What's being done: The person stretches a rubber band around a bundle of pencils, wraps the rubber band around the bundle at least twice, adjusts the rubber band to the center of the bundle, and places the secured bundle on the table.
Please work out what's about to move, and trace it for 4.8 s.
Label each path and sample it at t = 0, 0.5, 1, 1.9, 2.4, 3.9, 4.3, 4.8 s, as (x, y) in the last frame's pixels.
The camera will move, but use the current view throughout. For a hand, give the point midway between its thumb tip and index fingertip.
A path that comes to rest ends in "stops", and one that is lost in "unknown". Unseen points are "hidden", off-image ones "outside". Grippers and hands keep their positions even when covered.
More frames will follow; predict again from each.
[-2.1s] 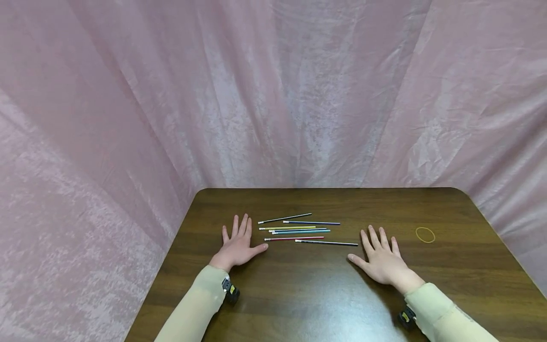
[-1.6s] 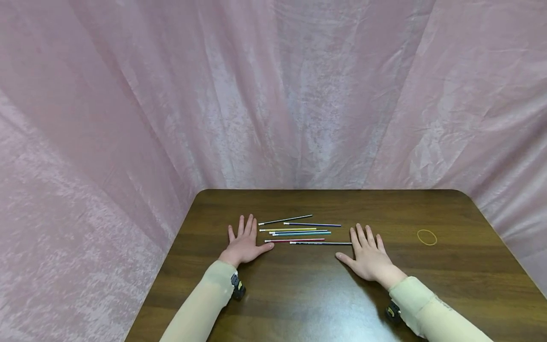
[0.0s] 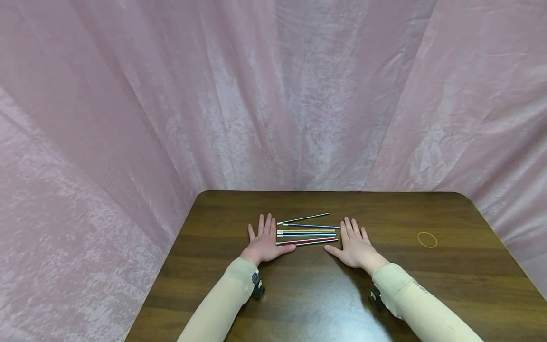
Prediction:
left hand: (282, 231) (284, 230) (282, 229) (283, 223) (286, 223) (296, 235) (296, 237) (297, 231)
right hand: (331, 233) (328, 233) (329, 229) (325, 219) (325, 219) (319, 233) stops

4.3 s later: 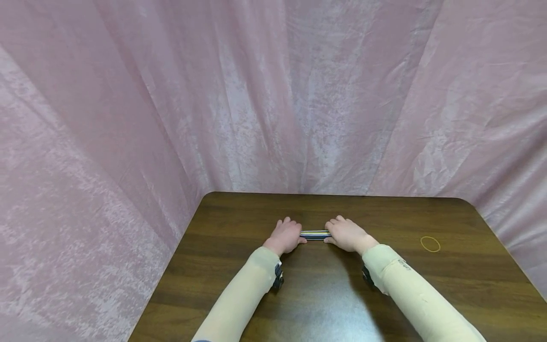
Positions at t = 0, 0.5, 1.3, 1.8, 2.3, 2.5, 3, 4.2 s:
left hand: (300, 238) (301, 233) (301, 223) (295, 223) (296, 223) (297, 224) (298, 224) (292, 226)
right hand: (323, 236) (325, 236) (326, 230) (330, 224) (337, 225) (335, 225) (335, 226) (388, 223)

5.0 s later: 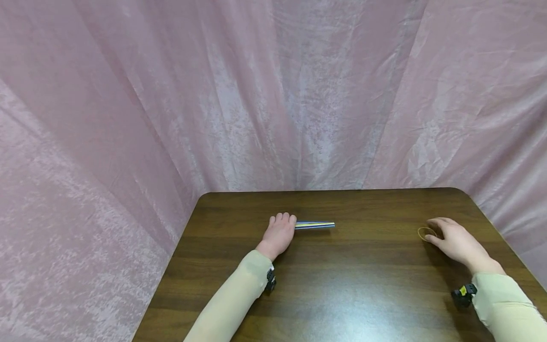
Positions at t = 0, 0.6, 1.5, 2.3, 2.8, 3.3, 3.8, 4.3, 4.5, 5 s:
yellow rubber band: (426, 234) (425, 234) (425, 232) (392, 228) (367, 227) (348, 227) (339, 227) (330, 225) stops
left hand: (288, 223) (287, 224) (289, 225) (292, 226) (295, 227) stops
right hand: (421, 228) (423, 242) (425, 238) (393, 225) (367, 224) (347, 224) (338, 226) (329, 230) (326, 231) (319, 235)

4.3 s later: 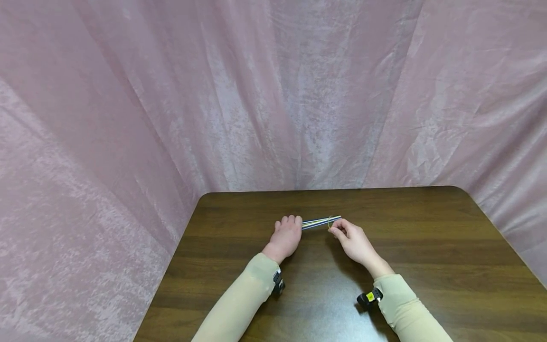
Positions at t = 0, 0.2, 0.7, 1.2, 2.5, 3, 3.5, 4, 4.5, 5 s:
bundle of colored pencils: (311, 224) (313, 223) (314, 222) (315, 221) (308, 210) (308, 224) (310, 226) (309, 222) (306, 222) (305, 215)
yellow rubber band: (330, 224) (329, 225) (329, 225) (329, 225) (322, 217) (326, 226) (326, 226) (325, 223) (318, 225) (320, 216)
right hand: (329, 229) (326, 230) (319, 234) (319, 238) (329, 212) (321, 219) (321, 226) (320, 230) (313, 245) (326, 216)

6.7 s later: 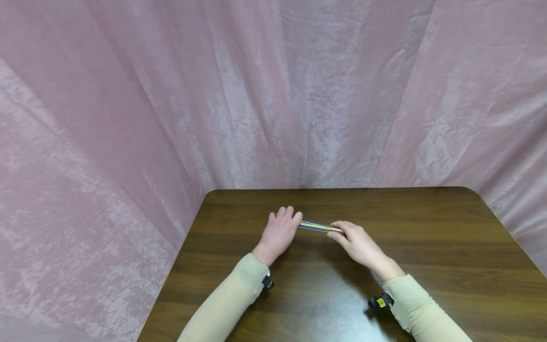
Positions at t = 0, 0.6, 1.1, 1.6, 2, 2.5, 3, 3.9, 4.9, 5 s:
bundle of colored pencils: (311, 226) (312, 225) (313, 225) (315, 231) (318, 234) stops
yellow rubber band: (327, 227) (331, 226) (333, 227) (333, 233) (332, 236) (331, 239) (329, 239) (326, 238) stops
left hand: (292, 220) (297, 223) (297, 223) (298, 227) (304, 230) (306, 237) stops
right hand: (325, 230) (327, 223) (329, 225) (330, 237) (327, 235) (328, 243) (329, 242) (326, 241) stops

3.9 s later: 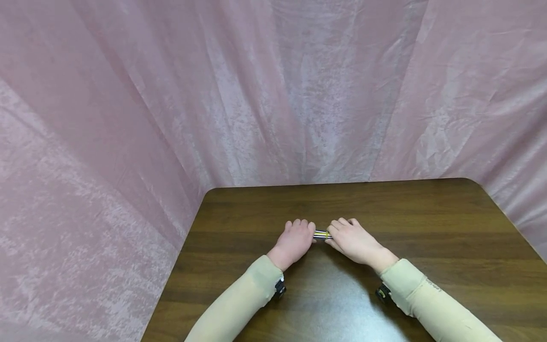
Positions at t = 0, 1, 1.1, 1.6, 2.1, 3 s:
yellow rubber band: (327, 235) (324, 233) (324, 233) (320, 234) (314, 231) (321, 234)

